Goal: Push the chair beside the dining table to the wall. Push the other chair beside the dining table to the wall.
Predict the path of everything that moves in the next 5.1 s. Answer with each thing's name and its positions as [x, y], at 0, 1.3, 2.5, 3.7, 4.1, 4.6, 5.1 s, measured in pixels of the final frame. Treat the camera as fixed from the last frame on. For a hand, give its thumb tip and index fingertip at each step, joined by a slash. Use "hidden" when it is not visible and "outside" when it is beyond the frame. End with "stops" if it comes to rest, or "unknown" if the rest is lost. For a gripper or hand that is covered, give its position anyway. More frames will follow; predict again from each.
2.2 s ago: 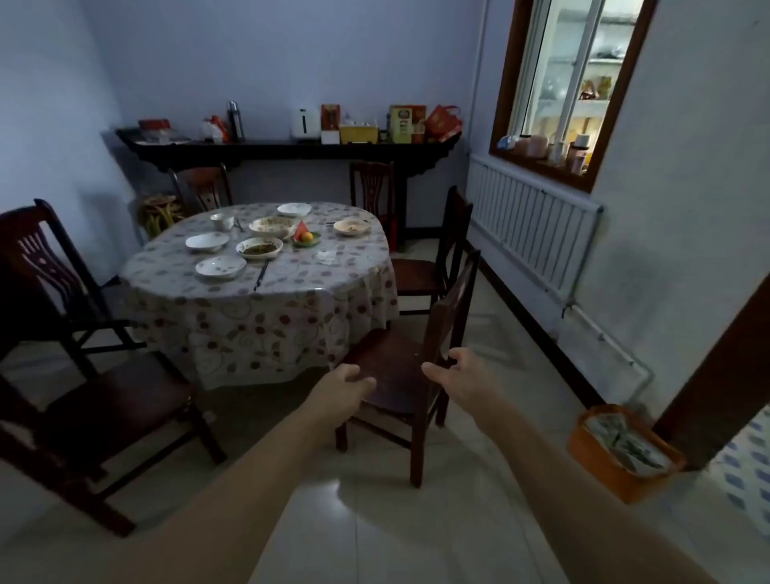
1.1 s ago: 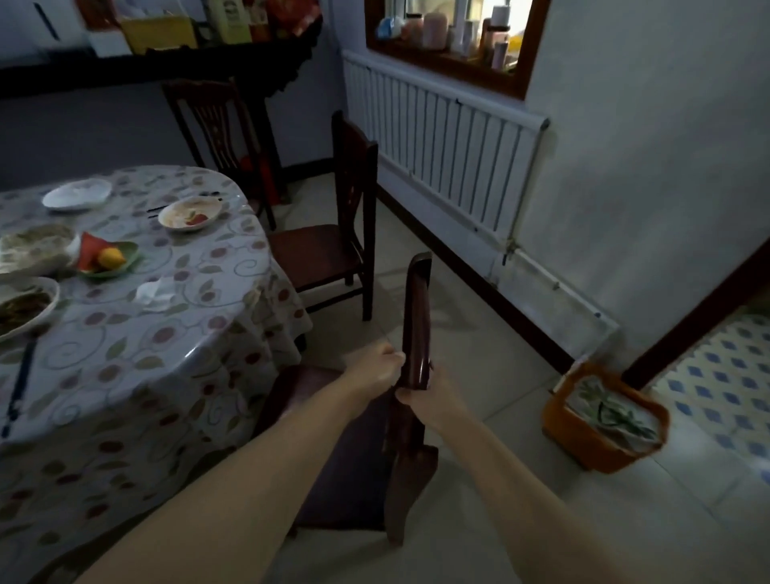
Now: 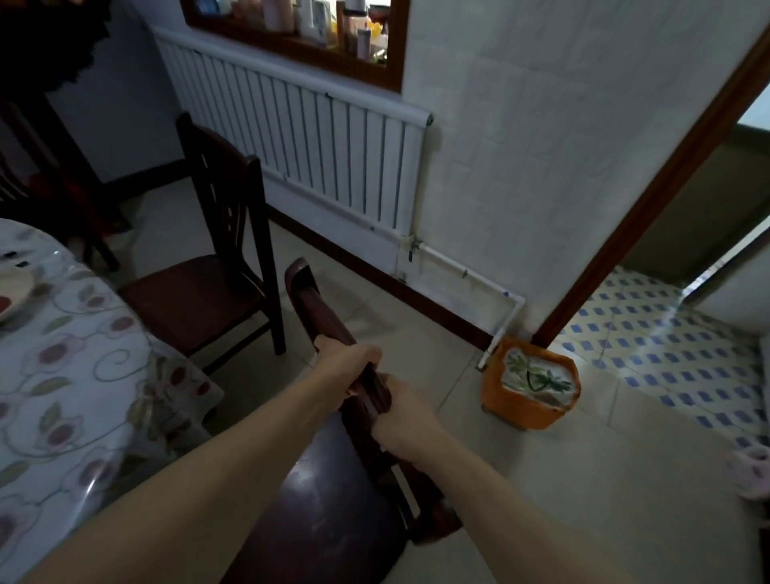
dark red wooden chair: [355, 458] [478, 213] [518, 195] [453, 190] [453, 190] hidden hidden
dark red wooden chair: [223, 271] [223, 271] [223, 271] [223, 271] [223, 271] [237, 250] [241, 260]
left hand: [373, 358]/[338, 343] [481, 162]/[445, 180] [519, 158]/[491, 174] [303, 183]/[288, 192] [248, 172]/[233, 185] [219, 134]/[209, 148] [224, 133]/[215, 154]
right hand: [369, 412]/[364, 394] [498, 189]/[485, 190] [529, 185]/[531, 173] [335, 201]/[331, 181] [274, 183]/[266, 160] [234, 147]/[227, 127] [226, 156]/[226, 131]

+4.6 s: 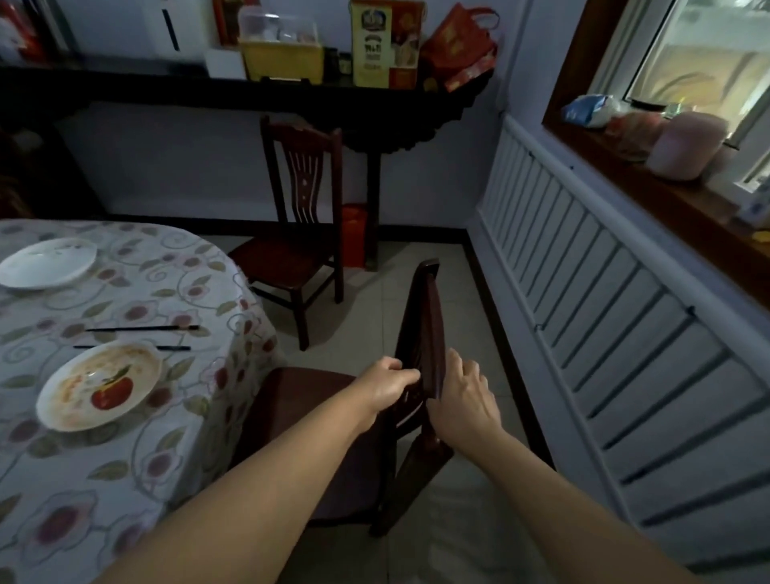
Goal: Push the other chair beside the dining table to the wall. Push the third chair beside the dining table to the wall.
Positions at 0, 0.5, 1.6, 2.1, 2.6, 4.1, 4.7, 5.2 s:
dark red wooden chair: [395, 421] [390, 431] [514, 431] [610, 450] [643, 456] [414, 347] hidden hidden
left hand: [419, 367]/[402, 361] [451, 328]/[429, 335] [612, 352]/[597, 356] [729, 372]/[687, 378] [757, 380]/[710, 382] [319, 248]/[316, 249] [286, 191]/[281, 185] [295, 142]/[285, 149]
right hand: [431, 396]/[449, 348] [425, 372]/[455, 330] [599, 398]/[588, 376] [723, 419]/[697, 397] [746, 423]/[729, 405] [353, 266]/[369, 252] [313, 200]/[329, 177] [316, 150]/[326, 132]

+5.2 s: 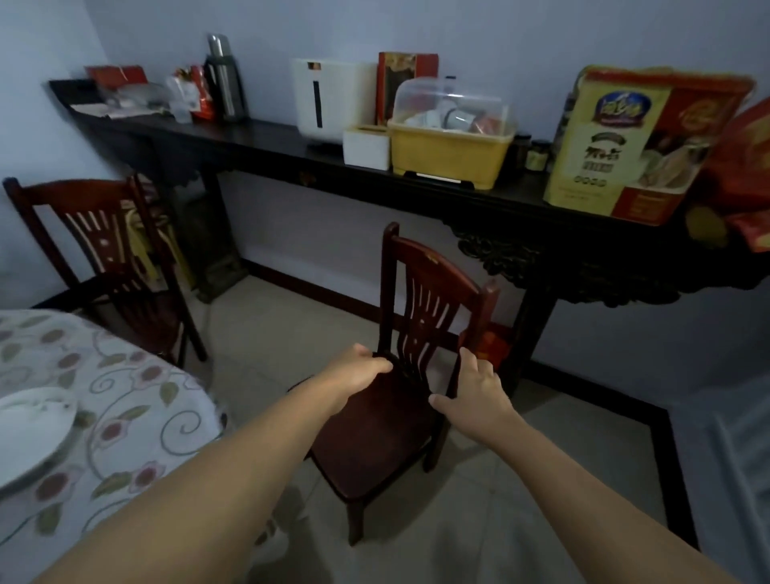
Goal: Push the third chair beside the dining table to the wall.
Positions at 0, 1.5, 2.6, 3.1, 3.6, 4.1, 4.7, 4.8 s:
dark red wooden chair: [399, 379] [419, 355] [549, 423] [667, 576] outside outside outside outside
left hand: [391, 360]/[375, 353] [446, 253]/[435, 270] [609, 310]/[600, 327] outside outside outside outside outside
right hand: [428, 395]/[464, 345] [452, 291]/[455, 254] [604, 407]/[618, 365] outside outside outside outside outside

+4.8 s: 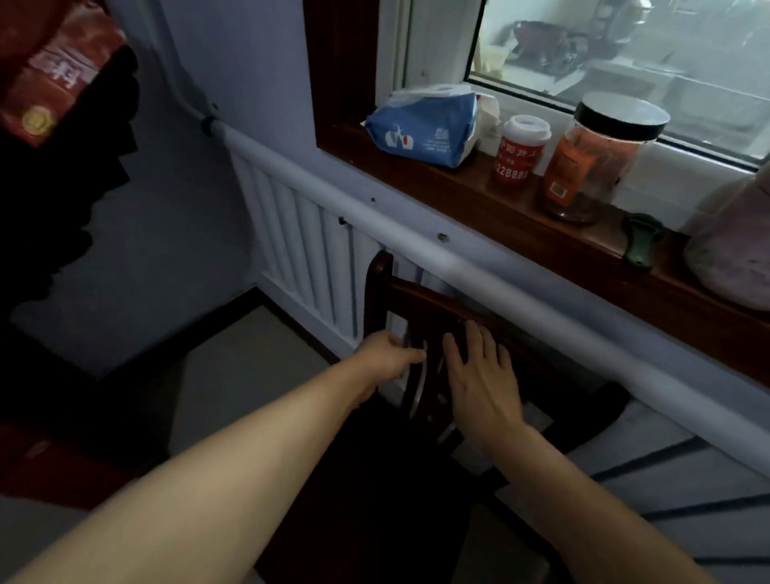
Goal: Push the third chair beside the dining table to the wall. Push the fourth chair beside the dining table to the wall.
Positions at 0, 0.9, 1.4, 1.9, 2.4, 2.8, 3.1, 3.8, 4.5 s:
left hand: [425, 351]/[406, 346] outside unknown
right hand: [443, 394]/[450, 324] outside unknown

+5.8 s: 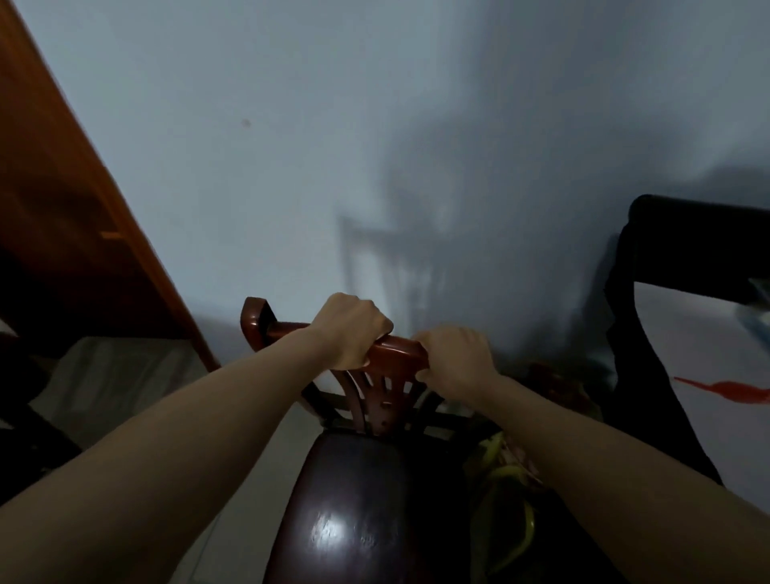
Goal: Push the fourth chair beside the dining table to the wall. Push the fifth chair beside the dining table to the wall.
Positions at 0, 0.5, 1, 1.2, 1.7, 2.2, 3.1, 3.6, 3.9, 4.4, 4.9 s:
dark red wooden chair: [379, 440] [399, 371] [413, 354] [413, 352] [411, 358] [371, 329] stops
dark wooden chair with seat sticker: [24, 434] [24, 434] [24, 434] [24, 434] [24, 434] [24, 434] [24, 434] [24, 434] [24, 434] [1, 413] [19, 420]
left hand: [369, 346]/[372, 334] [403, 279]/[406, 266] [416, 261]/[429, 244] [415, 258]/[427, 243] [394, 273]/[412, 246] [350, 304]/[360, 258] outside outside outside outside outside
right hand: [416, 368]/[416, 347] [440, 285]/[438, 275] [464, 271]/[462, 270] [461, 273]/[459, 265] [441, 295]/[448, 257] [393, 304]/[398, 268] outside outside outside outside outside

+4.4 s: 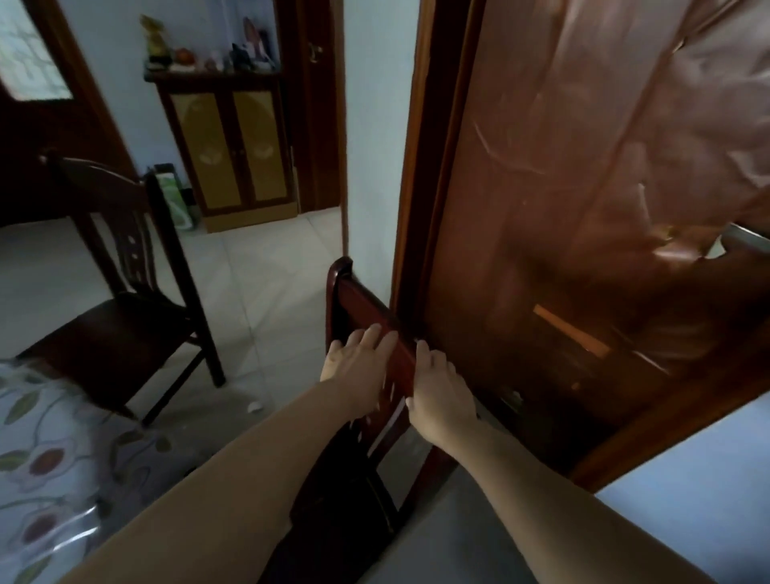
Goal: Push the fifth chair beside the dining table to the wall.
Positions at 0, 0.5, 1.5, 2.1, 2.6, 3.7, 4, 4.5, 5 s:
dark wooden chair with seat sticker: [367, 434] [365, 434] [469, 551] outside outside outside outside outside outside
left hand: [374, 381]/[394, 321] [388, 335]/[403, 313] [502, 442]/[517, 447] outside outside outside outside outside outside
right hand: [404, 395]/[421, 335] [399, 375]/[415, 356] [555, 572]/[566, 527] outside outside outside outside outside outside

